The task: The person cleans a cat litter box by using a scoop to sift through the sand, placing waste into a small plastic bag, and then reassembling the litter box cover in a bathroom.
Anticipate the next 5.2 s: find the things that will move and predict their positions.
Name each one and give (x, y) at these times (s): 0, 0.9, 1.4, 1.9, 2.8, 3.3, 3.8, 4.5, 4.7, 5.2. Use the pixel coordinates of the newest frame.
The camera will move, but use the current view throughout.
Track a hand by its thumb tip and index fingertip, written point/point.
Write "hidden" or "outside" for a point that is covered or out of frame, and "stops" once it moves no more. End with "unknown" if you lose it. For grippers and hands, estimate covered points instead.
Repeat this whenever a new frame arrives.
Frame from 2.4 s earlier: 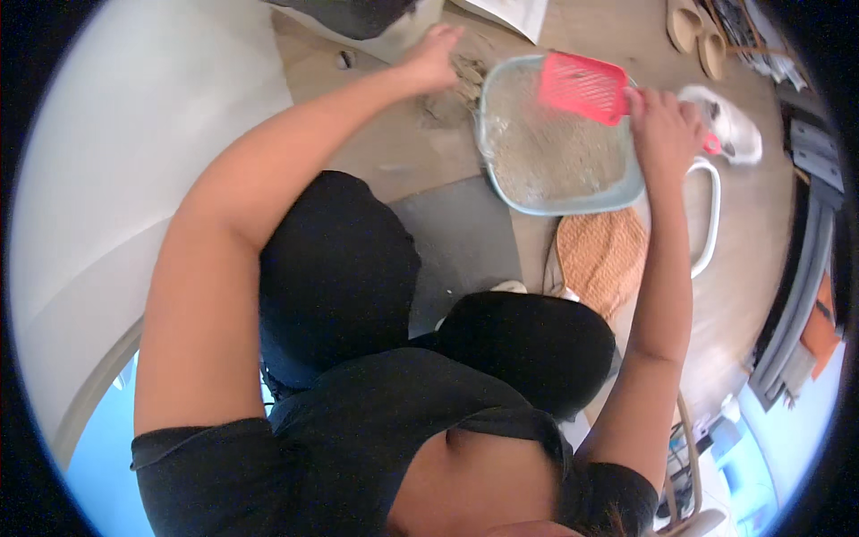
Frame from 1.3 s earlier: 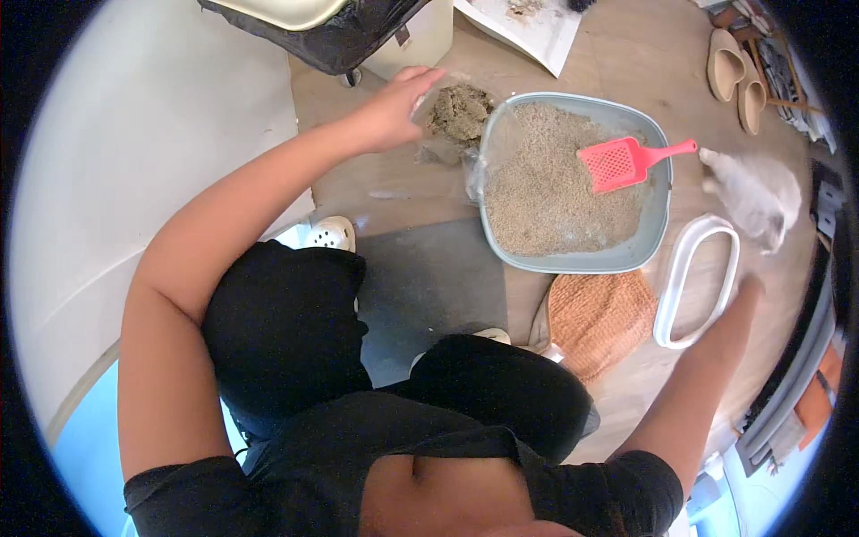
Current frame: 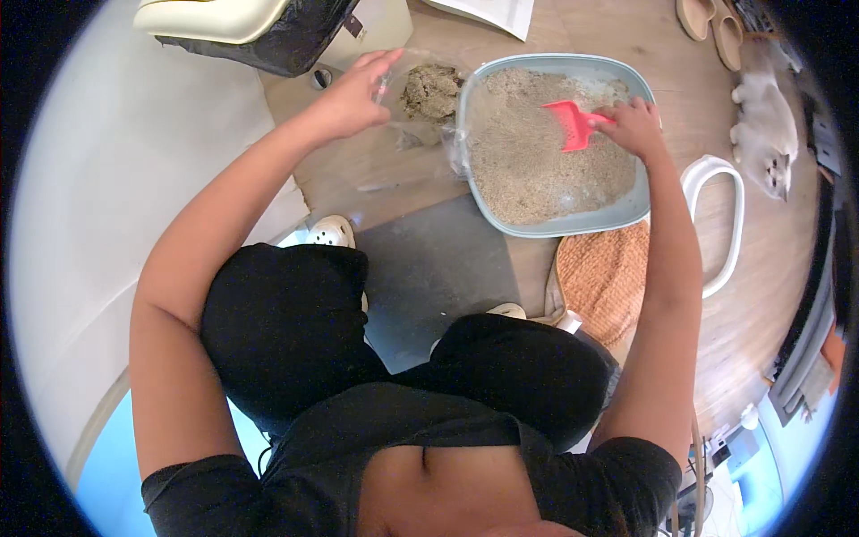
pink litter scoop: (580, 124) (592, 98) (560, 159) (617, 207) (585, 239) (576, 220) (599, 144) (547, 128) (585, 146) (572, 121)
right hand: (597, 125)/(604, 116) (615, 90)/(620, 85) (605, 163)/(592, 146) (644, 204)/(650, 195) (611, 233)/(622, 218) (598, 222)/(602, 210) (624, 143)/(625, 136) (568, 129)/(569, 121) (603, 148)/(600, 138) (588, 122)/(597, 114)

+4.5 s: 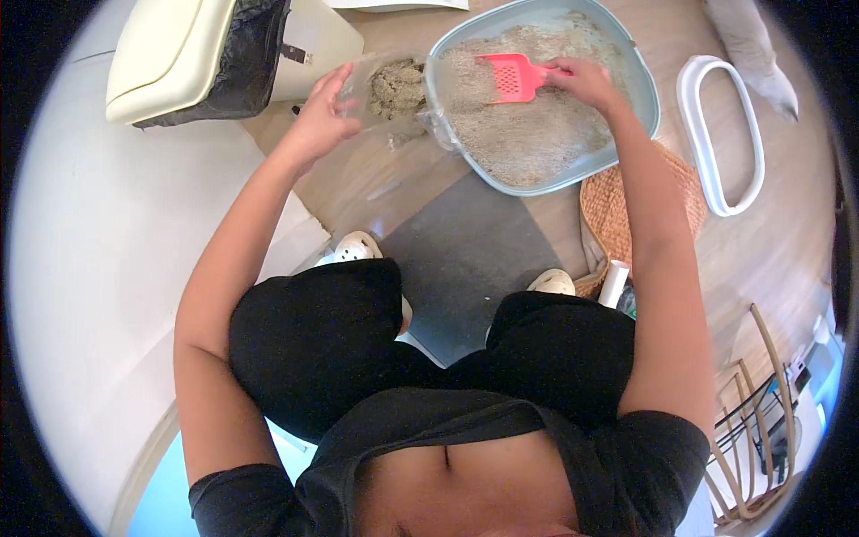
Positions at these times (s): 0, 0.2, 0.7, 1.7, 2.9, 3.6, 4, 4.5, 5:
pink litter scoop: (514, 77) (554, 78) (531, 58) (523, 111) (574, 83) (575, 95) (575, 97) (580, 95) (586, 90)
left hand: (355, 126)/(352, 63) (355, 125)/(355, 60) (355, 125)/(356, 60) (354, 124)/(355, 58) (364, 117)/(363, 54) (376, 112)/(376, 49) stops
right hand: (546, 77)/(546, 69) (586, 82)/(581, 75) (561, 62)/(568, 52) (558, 103)/(562, 95) (615, 97)/(613, 88) (621, 108)/(620, 99) (622, 113)/(622, 102) (628, 111)/(630, 103) (630, 110)/(632, 101)

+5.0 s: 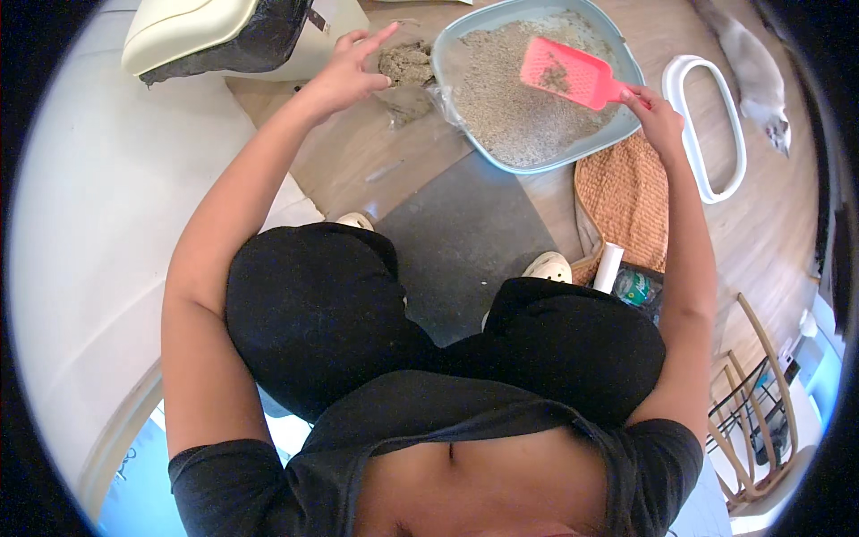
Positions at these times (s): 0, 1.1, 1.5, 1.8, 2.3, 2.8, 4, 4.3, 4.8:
pink litter scoop: (580, 78) (512, 29) (658, 81) (656, 72) (645, 81) (591, 20) (565, 69) (591, 59) (598, 107)
left hand: (389, 79)/(398, 23) (385, 74)/(376, 19) (379, 79)/(372, 21) (379, 79)/(373, 23) (378, 78)/(370, 25) (386, 76)/(382, 25) (359, 81)/(358, 26) stops
right hand: (621, 95)/(622, 89) (560, 54)/(567, 42) (683, 96)/(691, 103) (681, 84)/(692, 92) (669, 91)/(679, 93) (614, 27)/(619, 30) (596, 67)/(592, 57) (629, 69)/(638, 60) (625, 125)/(637, 126)

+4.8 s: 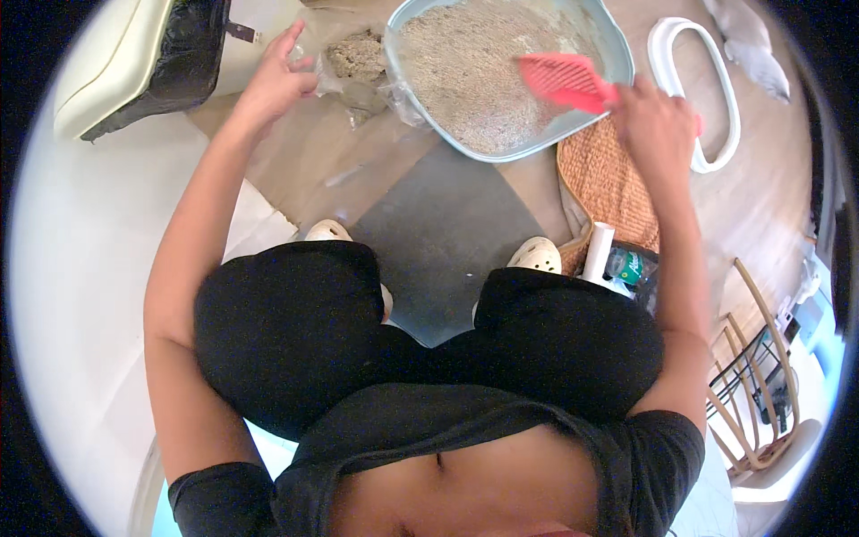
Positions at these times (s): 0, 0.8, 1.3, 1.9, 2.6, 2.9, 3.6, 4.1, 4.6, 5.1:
pink litter scoop: (581, 86) (577, 83) (538, 12) (470, 32) (490, 26) (472, 39) (520, 34) (470, 46) (523, 70) (512, 69)
left hand: (309, 82)/(303, 22) (307, 90)/(298, 30) (307, 96)/(301, 32) (305, 107)/(301, 37) (302, 107)/(300, 37) (303, 109)/(302, 35) (306, 104)/(308, 30) stops
right hand: (614, 106)/(627, 105) (627, 77)/(620, 75) (563, 5)/(570, 6) (499, 24)/(497, 18) (520, 18)/(523, 18) (496, 32)/(497, 31) (557, 37)/(554, 30) (505, 38)/(503, 38) (552, 54)/(555, 50) (546, 60)/(539, 55)

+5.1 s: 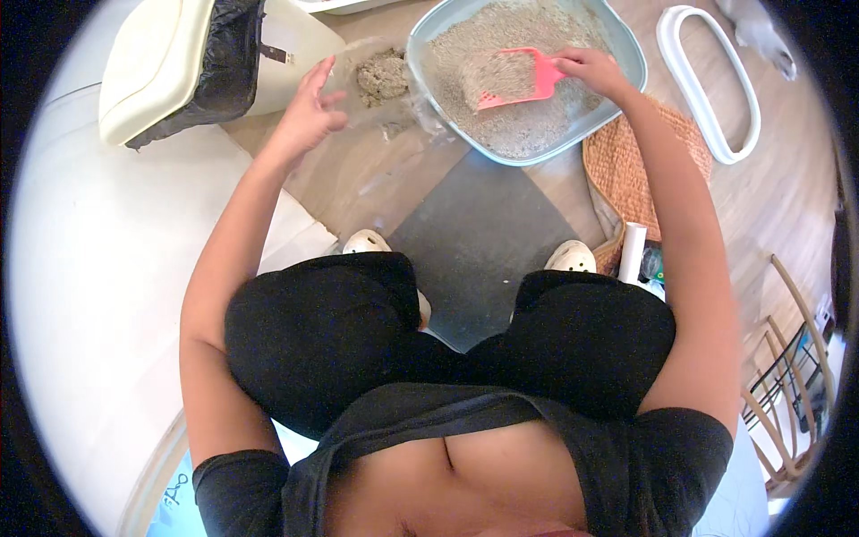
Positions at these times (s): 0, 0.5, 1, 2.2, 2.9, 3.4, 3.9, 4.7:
pink litter scoop: (523, 75) (496, 49) (541, 45) (543, 58) (539, 57) (553, 38) (543, 42) (523, 35)
right hand: (553, 61)/(547, 58) (521, 41)/(522, 38) (580, 53)/(579, 49) (596, 56)/(590, 53) (593, 52)/(589, 48) (598, 46)/(594, 42) (589, 42)/(583, 37) (577, 33)/(571, 24)

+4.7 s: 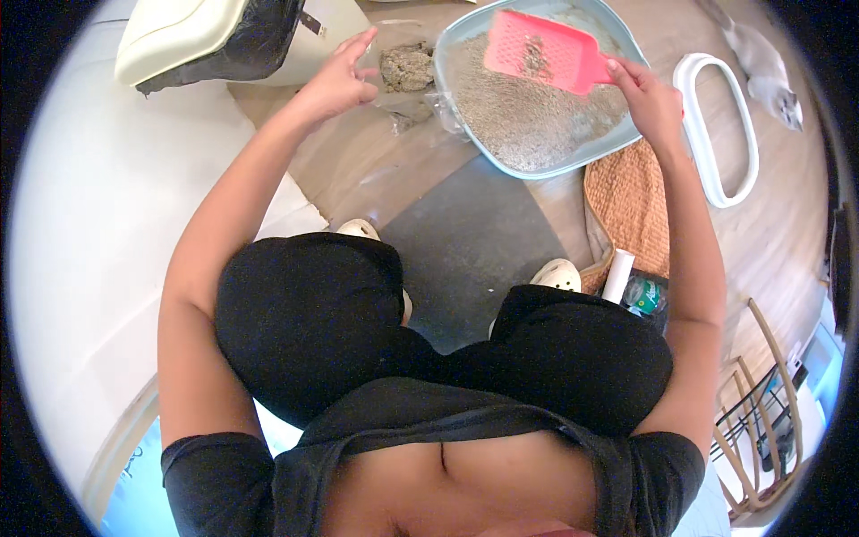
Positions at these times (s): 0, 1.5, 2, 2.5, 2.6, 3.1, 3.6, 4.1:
pink litter scoop: (558, 56) (607, 101) (551, 119) (549, 137) (559, 134) (564, 113) (536, 80) (545, 64)
right hand: (610, 65)/(605, 56) (635, 106)/(645, 97) (581, 122)/(584, 116) (578, 131)/(588, 124) (587, 130)/(592, 124) (591, 107)/(590, 97) (559, 78)/(571, 75) (568, 57)/(579, 55)

